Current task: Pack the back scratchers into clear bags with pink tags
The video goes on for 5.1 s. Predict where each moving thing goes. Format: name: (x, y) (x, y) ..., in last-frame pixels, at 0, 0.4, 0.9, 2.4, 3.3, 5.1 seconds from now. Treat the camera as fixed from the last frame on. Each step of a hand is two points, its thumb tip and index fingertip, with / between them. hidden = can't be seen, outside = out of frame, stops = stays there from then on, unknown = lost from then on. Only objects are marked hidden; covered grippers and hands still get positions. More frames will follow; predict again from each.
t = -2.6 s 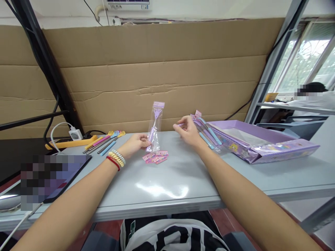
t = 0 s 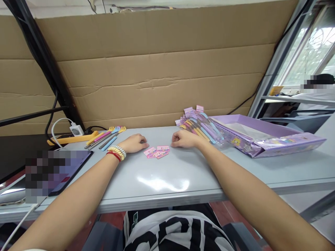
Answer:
left hand: (149, 145)/(147, 144) (153, 148)/(149, 144) (152, 145)/(149, 146) (120, 140)/(117, 137) unknown
right hand: (173, 146)/(174, 144) (166, 149)/(168, 144) (164, 152)/(163, 146) (167, 149)/(168, 147) unknown

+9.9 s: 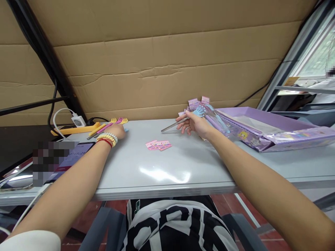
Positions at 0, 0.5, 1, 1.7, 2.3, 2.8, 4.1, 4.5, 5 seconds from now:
blue-claw metal back scratcher: (183, 121) (180, 121) (180, 119) (186, 114) (184, 117) (169, 118) (168, 129) stops
light blue handle sleeve: (125, 130) (148, 133) (150, 132) (153, 126) (159, 131) (146, 124) (153, 129) (157, 130) (157, 131)
left hand: (125, 132)/(123, 131) (146, 133)/(147, 135) (147, 132)/(150, 133) (151, 126)/(154, 128) (162, 129)/(159, 136) (152, 124)/(151, 127) (156, 130)/(143, 136) (159, 130)/(146, 140) (158, 132)/(153, 138)
right hand: (184, 111)/(177, 121) (184, 111)/(174, 122) (187, 107)/(174, 118) (192, 105)/(182, 113) (184, 107)/(176, 118) (182, 113)/(183, 115) (172, 129)/(180, 135) (173, 128)/(183, 134) (175, 135)/(178, 136)

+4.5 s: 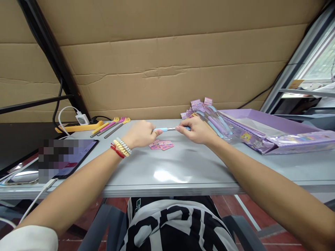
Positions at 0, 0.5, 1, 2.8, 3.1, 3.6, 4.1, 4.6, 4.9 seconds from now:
blue-claw metal back scratcher: (171, 129) (170, 131) (170, 126) (174, 107) (176, 107) (176, 110) (165, 116) (168, 124) (165, 117)
light blue handle sleeve: (160, 130) (160, 131) (150, 130) hidden hidden (105, 115) (132, 119) (143, 128) (132, 121)
left hand: (162, 130)/(149, 139) (161, 131)/(155, 138) (165, 128)/(166, 128) (125, 113)/(127, 115) (119, 113)/(120, 113) (121, 115)/(122, 116) (154, 118)/(152, 121) (167, 126)/(164, 125) (155, 118)/(153, 120)
right hand: (176, 128)/(186, 134) (178, 135)/(181, 137) (174, 123)/(178, 123) (236, 94)/(238, 102) unknown

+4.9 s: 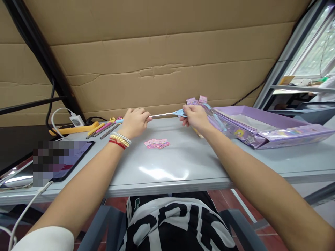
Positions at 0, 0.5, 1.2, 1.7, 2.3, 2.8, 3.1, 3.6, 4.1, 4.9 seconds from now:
blue-claw metal back scratcher: (161, 115) (173, 105) (171, 109) (162, 111) (157, 126) (168, 117) (172, 123) (184, 116) (188, 121) (182, 134)
light blue handle sleeve: (127, 120) (98, 111) (98, 114) (110, 119) (133, 129) (152, 122) (157, 128) (165, 126) (199, 137) (195, 140)
left hand: (150, 117)/(149, 119) (118, 111)/(120, 114) (120, 110)/(118, 118) (132, 109)/(126, 120) (164, 124)/(149, 135) (153, 125)/(146, 131) (161, 132)/(152, 137) (158, 132)/(156, 134) (156, 136)/(153, 137) (155, 137)/(153, 139)
right hand: (182, 104)/(183, 114) (244, 96)/(240, 100) (245, 99)/(244, 101) (219, 96)/(215, 103) (163, 124)/(173, 129) (183, 111)/(186, 116) (172, 126)/(173, 121) (174, 117)/(174, 126) (180, 115)/(187, 124) (198, 110)/(200, 114)

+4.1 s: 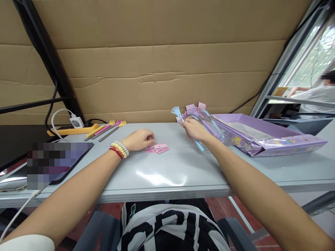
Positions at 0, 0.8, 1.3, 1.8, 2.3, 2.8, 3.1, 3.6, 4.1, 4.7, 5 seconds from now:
blue-claw metal back scratcher: (187, 128) (181, 140) (181, 140) (181, 140) (181, 140) (182, 140) (182, 141) (182, 140) (178, 140) (177, 140) (174, 131)
light blue handle sleeve: (198, 144) (194, 147) (194, 147) (194, 147) (194, 147) (194, 146) (194, 146) (196, 148) (196, 147) (195, 147) (188, 142)
empty clear plastic bag: hidden hidden hidden hidden (159, 110) (145, 105) (137, 108) (140, 111) (141, 113) (146, 135) (146, 137)
left hand: (155, 141)/(153, 142) (154, 142)/(152, 144) (154, 142)/(151, 143) (154, 142)/(151, 143) (157, 137)/(155, 135) (155, 129)/(153, 136) (144, 126)/(140, 134) (145, 128)/(141, 135) (144, 131)/(141, 138) (146, 134)/(144, 132) (153, 141)/(151, 138)
right hand: (180, 121)/(186, 130) (197, 117)/(198, 121) unknown

